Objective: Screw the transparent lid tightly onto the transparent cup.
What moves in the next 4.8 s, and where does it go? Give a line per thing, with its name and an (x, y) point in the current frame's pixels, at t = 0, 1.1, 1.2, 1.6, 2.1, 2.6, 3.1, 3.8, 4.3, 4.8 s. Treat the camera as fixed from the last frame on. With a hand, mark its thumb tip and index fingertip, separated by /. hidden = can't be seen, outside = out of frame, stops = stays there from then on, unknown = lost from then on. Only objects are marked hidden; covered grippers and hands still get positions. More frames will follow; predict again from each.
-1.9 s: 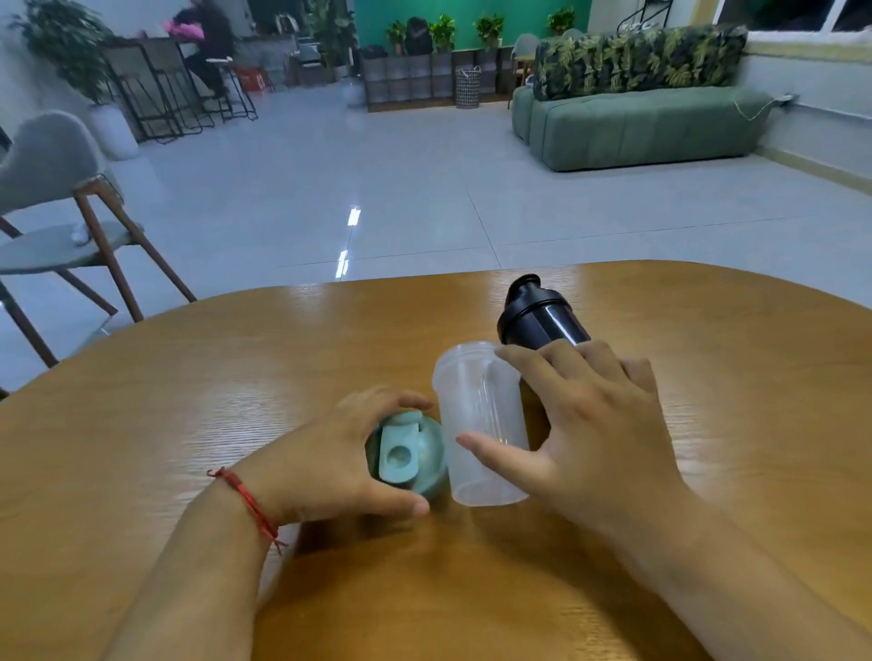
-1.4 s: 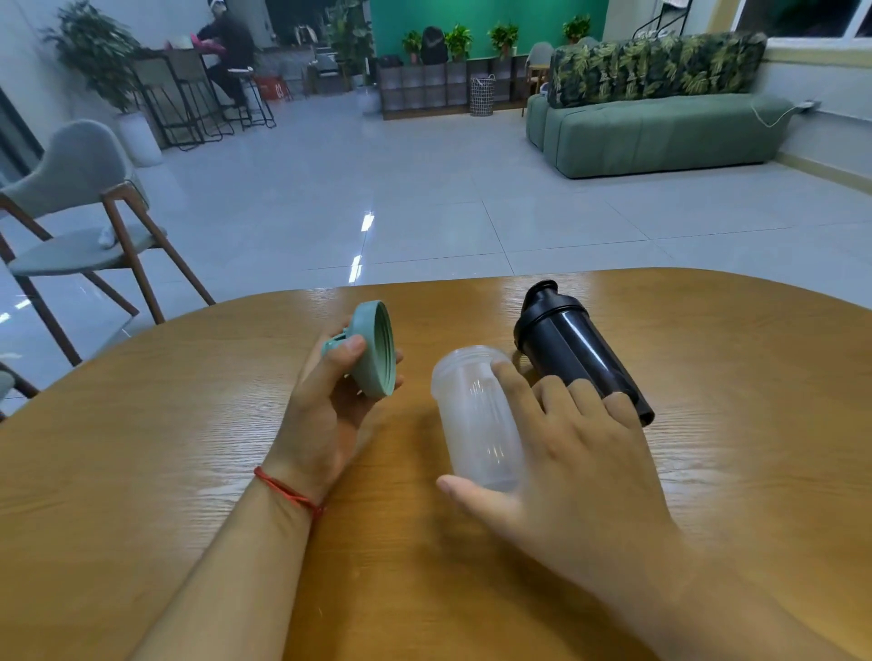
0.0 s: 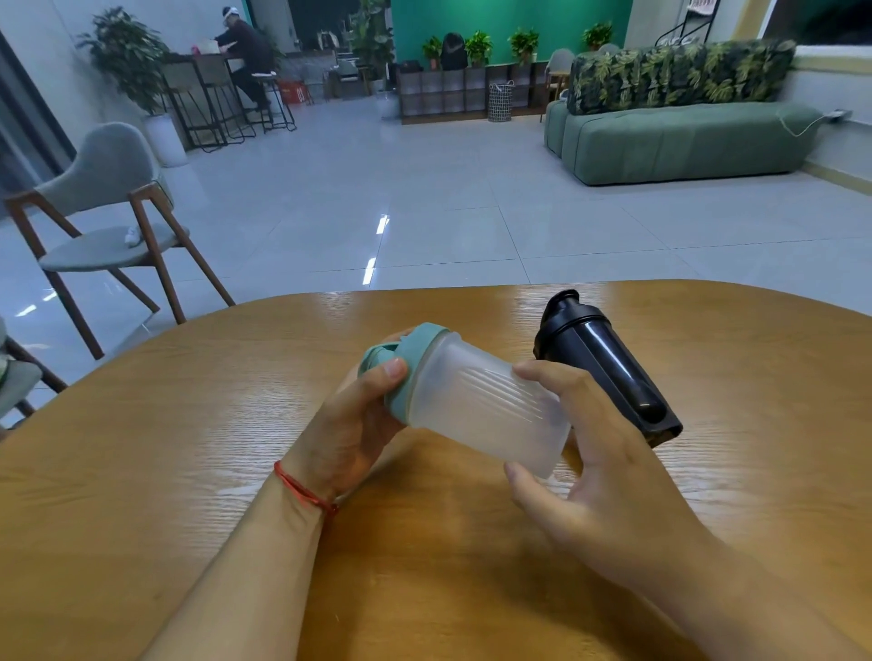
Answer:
green shaker lid: (409, 369) (407, 377) (411, 378) (408, 405) (427, 387) (424, 391) (401, 388) (410, 395) stops
transparent plastic cup: (489, 403) (493, 406) (493, 406) (494, 423) (530, 415) (527, 414) (494, 403) (501, 414) (495, 411) (494, 420)
left hand: (409, 366)/(435, 345) (427, 384)/(436, 342) (428, 379)/(440, 347) (425, 383)/(449, 370) (447, 442)/(440, 341) (445, 431)/(447, 344) (415, 395)/(437, 348) (422, 391)/(443, 353) (423, 381)/(441, 354) (425, 363)/(449, 366)
right hand: (512, 474)/(515, 377) (512, 454)/(515, 369) (513, 457)/(514, 370) (511, 478)/(488, 407) (547, 423)/(535, 376) (536, 452)/(541, 380) (534, 456)/(545, 368) (548, 432)/(544, 390) (535, 453)/(539, 383) (528, 451)/(545, 403)

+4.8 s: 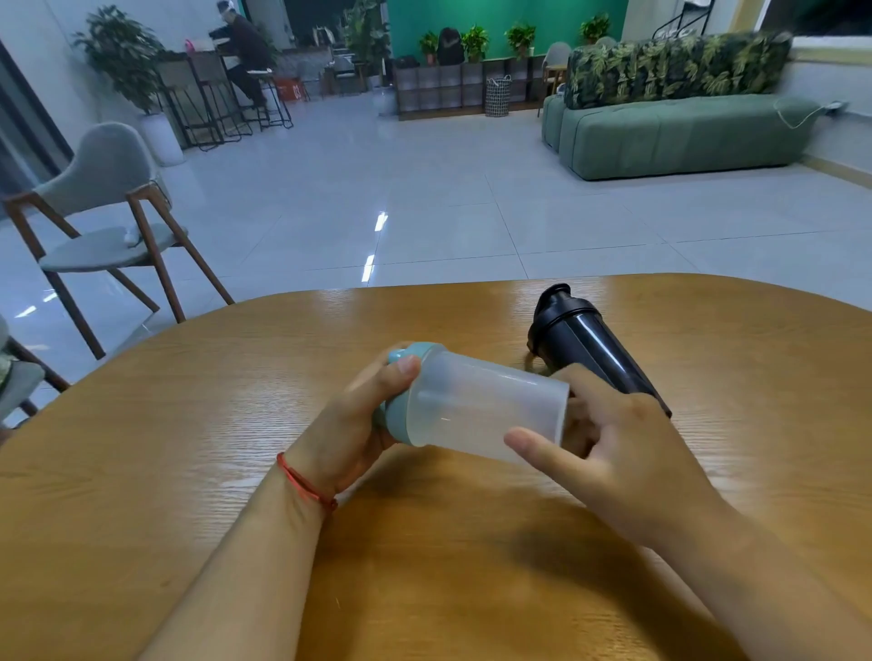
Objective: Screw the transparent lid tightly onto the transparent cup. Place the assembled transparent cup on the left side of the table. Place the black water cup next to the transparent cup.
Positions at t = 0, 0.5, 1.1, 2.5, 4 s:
green shaker lid: (403, 390) (405, 396) (341, 274) (214, 264) (214, 264)
transparent plastic cup: (486, 409) (487, 418) (376, 345) (238, 314) (238, 314)
black shaker bottle: (595, 357) (595, 357) (595, 357) (595, 357) (473, 364)
left hand: (420, 356)/(444, 358) (426, 353)/(458, 364) (230, 299)/(301, 294) (220, 336)/(281, 322) (423, 336)/(427, 321)
right hand: (519, 438)/(536, 392) (493, 483)/(533, 395) (341, 370)/(393, 318) (308, 345)/(326, 292) (465, 414)/(499, 328)

